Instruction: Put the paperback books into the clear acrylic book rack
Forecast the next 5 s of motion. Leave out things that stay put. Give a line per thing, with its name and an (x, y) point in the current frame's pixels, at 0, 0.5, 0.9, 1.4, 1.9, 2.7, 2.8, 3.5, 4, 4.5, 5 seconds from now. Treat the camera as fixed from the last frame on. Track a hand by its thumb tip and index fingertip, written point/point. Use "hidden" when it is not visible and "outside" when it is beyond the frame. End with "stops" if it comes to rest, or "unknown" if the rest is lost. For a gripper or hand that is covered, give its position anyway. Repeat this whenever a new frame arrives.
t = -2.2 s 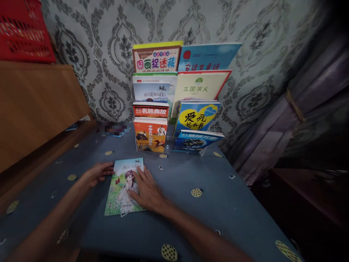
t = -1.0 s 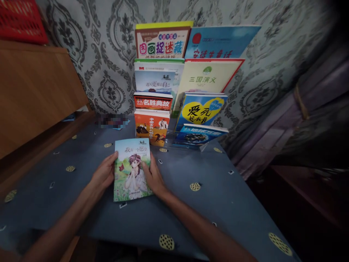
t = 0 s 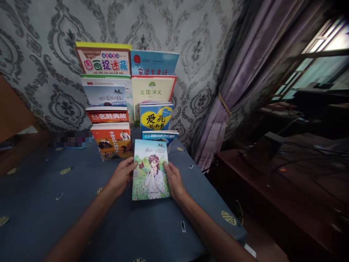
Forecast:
light blue paperback with girl on cover: (151, 170) (157, 147) (155, 127) (158, 127) (157, 133) (156, 138) stops
left hand: (143, 164)/(142, 161) (149, 144)/(146, 144) (144, 130)/(143, 127) (146, 131)/(148, 126) (143, 137)/(145, 135) (142, 142)/(141, 139) (141, 142)/(141, 139) (139, 142)/(140, 138) (144, 141)/(141, 137) stops
right hand: (163, 161)/(158, 162) (168, 142)/(163, 142) (168, 126)/(163, 127) (170, 126)/(165, 123) (169, 134)/(165, 130) (169, 135)/(168, 133) (169, 135)/(167, 134) (167, 135)/(167, 131) (165, 132)/(166, 125) (162, 133)/(165, 133) (162, 133)/(164, 132)

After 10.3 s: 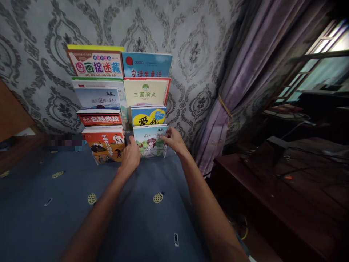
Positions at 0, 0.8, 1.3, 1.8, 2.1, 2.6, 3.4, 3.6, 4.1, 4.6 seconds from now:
purple and black paperback with magenta trim: (66, 143) (66, 143) (66, 143) (66, 143) (66, 143) (65, 141) (62, 144) (60, 144) (59, 150) (55, 191)
left hand: (135, 147)/(134, 142) (135, 149)/(134, 141) (134, 150)/(133, 141) (122, 171)/(127, 161) (80, 164)/(83, 161) (79, 146)/(75, 144) (76, 155)/(75, 150) (75, 155)/(74, 150) (72, 163)/(72, 158) (64, 216)/(75, 196)
right hand: (160, 137)/(164, 133) (160, 138)/(166, 135) (162, 141)/(164, 138) (163, 134)/(167, 120) (121, 170)/(117, 159) (94, 212)/(90, 209) (93, 210)/(89, 211) (93, 210)/(89, 211) (93, 210)/(89, 212) (91, 208)/(87, 212)

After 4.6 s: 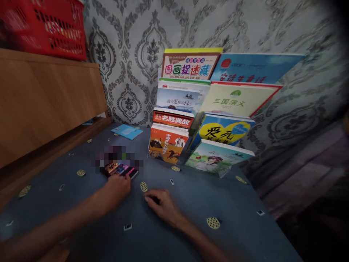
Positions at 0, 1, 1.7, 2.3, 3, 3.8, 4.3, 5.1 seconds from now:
purple and black paperback with magenta trim: (119, 168) (127, 182) (125, 191) (127, 194) (132, 192) (136, 191) (132, 189) (135, 191)
left hand: (121, 190)/(129, 178) (118, 164)/(120, 157) (115, 172)/(118, 165) (121, 215)/(128, 187) (125, 201)/(123, 203) (133, 180)/(135, 174) (130, 184)/(133, 174) (130, 184)/(133, 176)
right hand: (146, 197)/(141, 198) (138, 205)/(135, 187) (123, 233)/(121, 205) (134, 224)/(122, 208) (150, 197)/(147, 185) (157, 188)/(159, 182) (138, 179)/(134, 174) (149, 198)/(154, 181)

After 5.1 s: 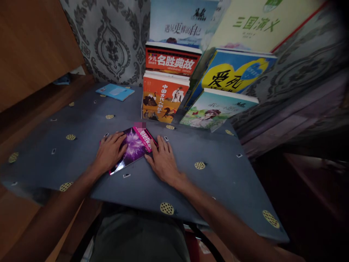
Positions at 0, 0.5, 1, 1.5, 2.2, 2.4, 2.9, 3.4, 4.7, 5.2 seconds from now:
purple and black paperback with magenta trim: (131, 148) (130, 156) (130, 157) (130, 157) (129, 156) (129, 156) (128, 156) (130, 156) (130, 156) (129, 152)
left hand: (126, 144)/(128, 136) (123, 150)/(121, 150) (141, 138)/(144, 131) (139, 136)/(146, 131) (138, 137)/(147, 132) (137, 135)/(143, 131) (120, 129)/(123, 126) (120, 129)/(124, 126) (106, 137)/(107, 133) (120, 143)/(123, 135)
right hand: (145, 153)/(150, 140) (148, 137)/(148, 130) (145, 144)/(143, 140) (146, 148)/(140, 143) (154, 184)/(143, 180) (154, 185)/(143, 181) (123, 183)/(118, 177) (122, 154)/(121, 141) (131, 140)/(137, 130) (137, 134)/(138, 128)

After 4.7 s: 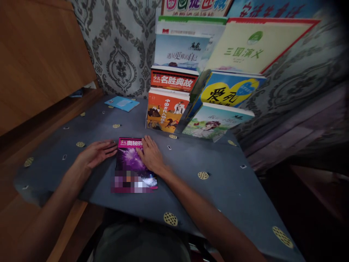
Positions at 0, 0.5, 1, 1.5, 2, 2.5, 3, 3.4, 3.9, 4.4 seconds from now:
purple and black paperback with magenta trim: (134, 164) (134, 160) (149, 131) (140, 162) (139, 162) (137, 160) (139, 163) (141, 161) (142, 163) (138, 162)
left hand: (113, 144)/(114, 141) (127, 151)/(129, 143) (142, 139)/(152, 130) (136, 178)/(152, 172) (138, 178)/(151, 172) (134, 177)/(151, 172) (138, 173)/(144, 162) (136, 156)/(139, 148) (136, 156)/(139, 148) (142, 182)/(147, 167)
right hand: (136, 148)/(141, 138) (142, 143)/(142, 137) (175, 120)/(163, 114) (162, 150)/(155, 148) (118, 160)/(116, 153) (147, 159)/(149, 148) (154, 168)/(156, 154) (146, 186)/(139, 171) (157, 187)/(150, 168) (158, 159)/(154, 151)

